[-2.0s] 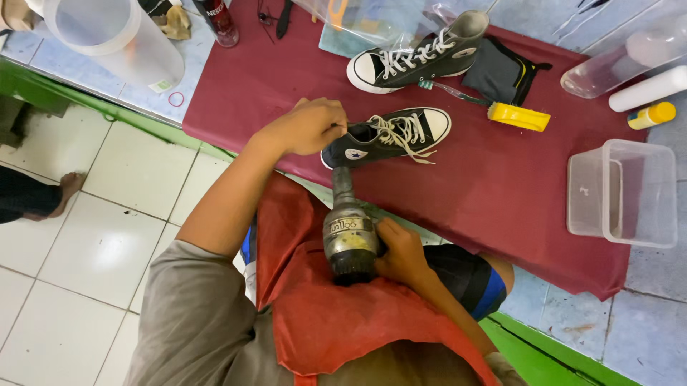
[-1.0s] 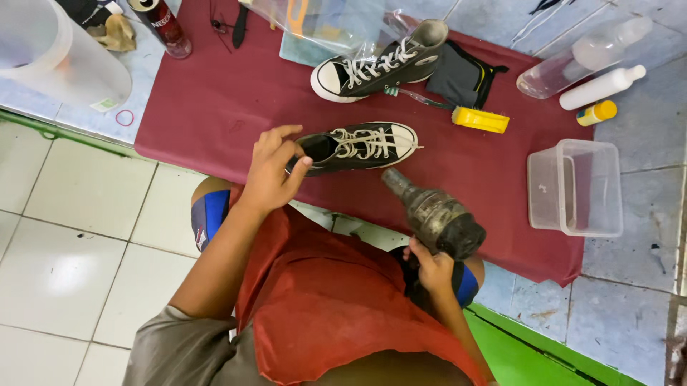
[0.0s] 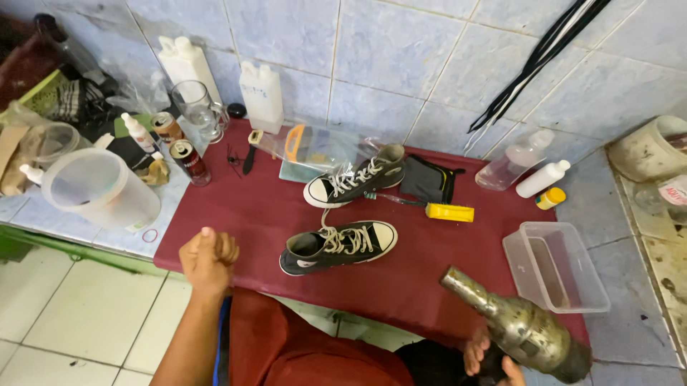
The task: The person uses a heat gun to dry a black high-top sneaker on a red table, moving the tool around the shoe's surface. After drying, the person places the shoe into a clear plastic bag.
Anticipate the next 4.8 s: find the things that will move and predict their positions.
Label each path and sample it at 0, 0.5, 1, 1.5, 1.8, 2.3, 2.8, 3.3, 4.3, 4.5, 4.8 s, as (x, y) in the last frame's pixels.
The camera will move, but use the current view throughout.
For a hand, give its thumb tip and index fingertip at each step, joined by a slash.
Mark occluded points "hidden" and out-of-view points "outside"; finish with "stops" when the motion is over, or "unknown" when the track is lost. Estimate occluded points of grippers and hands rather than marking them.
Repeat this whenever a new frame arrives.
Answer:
worn gray heat gun: (526, 330) (483, 289) (438, 246) (355, 213) (339, 221) (332, 213) (336, 215) (360, 220) (426, 302) (395, 317) (365, 330)
black high-top sneaker: (338, 247) (338, 247) (338, 247) (330, 256) (330, 259) (333, 257) (333, 255) (336, 256) (345, 247) stops
left hand: (206, 237)/(213, 264) (257, 263)/(268, 280) (283, 256)/(275, 238) (305, 281)/(294, 256) (306, 280)/(299, 262) (306, 279)/(303, 261) (305, 277)/(303, 261) (304, 279)/(300, 262) (298, 285)/(281, 250) (301, 267)/(292, 230) (290, 242)/(306, 229)

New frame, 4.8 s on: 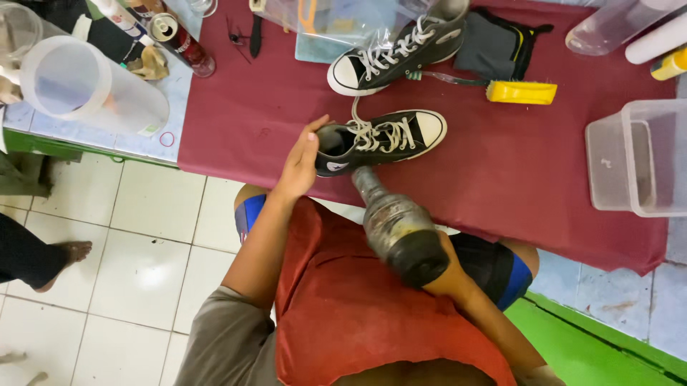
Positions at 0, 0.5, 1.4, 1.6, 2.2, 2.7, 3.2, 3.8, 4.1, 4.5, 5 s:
worn gray heat gun: (399, 232) (408, 136) (359, 115) (360, 113) (411, 157) (426, 225) (414, 223) (389, 230) (399, 232) (420, 224) (423, 207)
black high-top sneaker: (378, 142) (349, 151) (366, 145) (367, 144) (364, 136) (384, 137) (392, 141) (387, 139) (384, 138) (385, 134) (378, 132)
left hand: (308, 139)/(326, 121) (326, 181)/(315, 143) (338, 191)/(317, 151) (338, 191)/(317, 151) (333, 186)/(318, 147) (342, 171)/(326, 145) (320, 144)/(325, 158) (314, 138)/(326, 144) (312, 137)/(324, 143) (315, 128)/(328, 138) (309, 124)/(321, 134)
right hand: (393, 254)/(394, 250) (402, 204)/(401, 214) (362, 174)/(379, 193) (363, 173)/(379, 195) (403, 213)/(406, 221) (409, 254)/(417, 250) (402, 249)/(411, 242) (392, 251)/(402, 245) (395, 252)/(404, 246) (405, 245)/(413, 238) (413, 234)/(417, 228)

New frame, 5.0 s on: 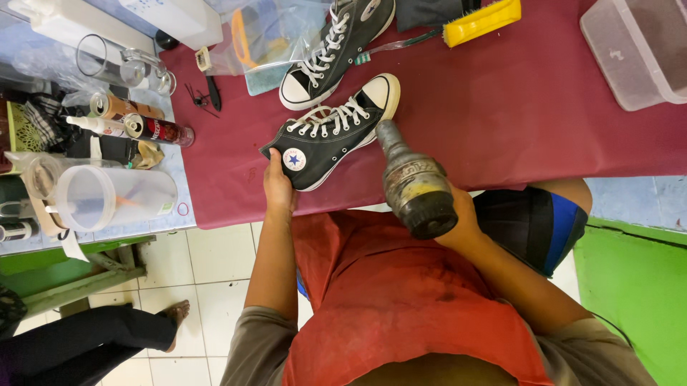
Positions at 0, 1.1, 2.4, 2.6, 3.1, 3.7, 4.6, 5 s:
worn gray heat gun: (415, 186) (371, 218) (412, 146) (363, 154) (297, 155) (290, 163) (298, 160) (305, 159)
black high-top sneaker: (334, 134) (335, 132) (332, 147) (323, 147) (310, 176) stops
left hand: (275, 151)/(294, 154) (276, 154)/(296, 157) (309, 207)/(304, 185) (310, 193)/(303, 188) (322, 205)/(305, 192) (319, 205)/(305, 195) stops
right hand: (413, 217)/(419, 208) (382, 243)/(386, 221) (412, 197)/(429, 213) (369, 212)/(395, 225) (323, 206)/(357, 221) (314, 216)/(351, 226) (324, 214)/(360, 226) (331, 215)/(367, 231)

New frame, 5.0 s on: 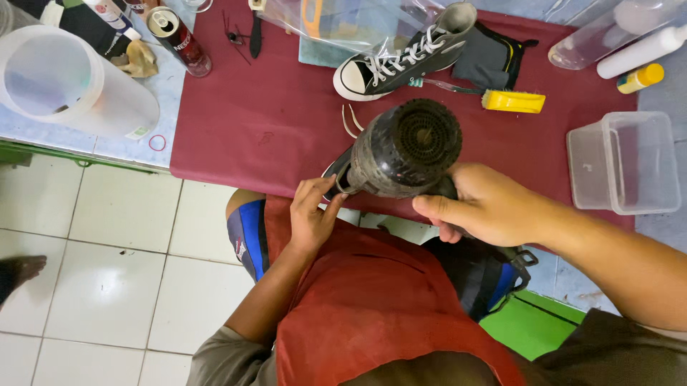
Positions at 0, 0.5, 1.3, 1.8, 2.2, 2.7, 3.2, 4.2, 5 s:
worn gray heat gun: (405, 150) (404, 147) (413, 163) (495, 152) (501, 146) (503, 179) (474, 199) (460, 222) (470, 247)
black high-top sneaker: (345, 170) (342, 173) (351, 164) (396, 148) (393, 148) (384, 152) (361, 168) (360, 153) (405, 164)
left hand: (345, 198)/(337, 185) (344, 200)/(336, 187) (345, 202)/(332, 189) (369, 173)/(361, 159) (364, 188)/(352, 150) (337, 162)/(347, 158) (331, 132)/(340, 139) (397, 214)/(343, 160) (352, 220)/(365, 167)
right hand: (414, 211)/(438, 236) (416, 204)/(439, 231) (425, 217)/(445, 245) (482, 195)/(471, 227) (484, 183)/(469, 208) (485, 215)/(471, 233) (465, 241)/(459, 256) (443, 254)/(437, 258) (444, 278)/(439, 273)

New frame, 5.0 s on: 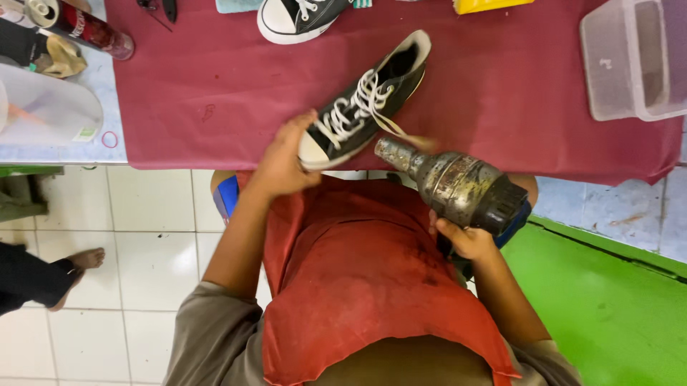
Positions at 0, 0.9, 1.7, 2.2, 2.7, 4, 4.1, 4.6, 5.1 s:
worn gray heat gun: (459, 188) (441, 195) (460, 186) (483, 178) (503, 177) (444, 170) (454, 169) (481, 146) (460, 147)
black high-top sneaker: (363, 107) (357, 96) (422, 100) (426, 102) (421, 102) (353, 90) (355, 91) (352, 91) (364, 91)
left hand: (317, 182)/(315, 120) (307, 117)/(308, 103) (400, 85)/(398, 92) (401, 95)/(401, 95) (390, 101)/(389, 103) (349, 66)/(352, 65) (332, 74)/(331, 71) (362, 75)/(362, 62) (383, 69)/(382, 67)
right hand: (433, 226)/(427, 221) (415, 225)/(420, 201) (430, 213)/(423, 216) (448, 207)/(437, 209) (470, 209)/(458, 207) (415, 194)/(414, 192) (419, 194)/(425, 180) (440, 174)/(435, 180) (429, 180)/(449, 160)

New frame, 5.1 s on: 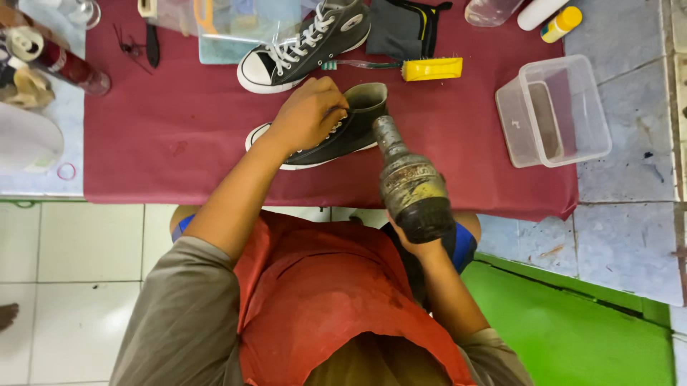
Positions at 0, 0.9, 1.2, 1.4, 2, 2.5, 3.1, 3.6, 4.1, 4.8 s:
worn gray heat gun: (412, 189) (422, 102) (409, 85) (407, 78) (410, 77) (410, 78) (408, 81) (411, 76) (409, 80) (413, 90)
black high-top sneaker: (331, 135) (317, 137) stops
left hand: (346, 120)/(345, 118) (344, 170)/(343, 144) (279, 176)/(260, 147) (276, 195)/(259, 162) stops
right hand: (387, 217)/(404, 200) (416, 169)/(428, 172) (403, 151)/(417, 151) (395, 145)/(412, 148) (397, 143)/(415, 150) (397, 142)/(416, 151) (398, 141)/(418, 149) (401, 142)/(421, 150) (399, 144)/(418, 155) (403, 155)/(424, 163)

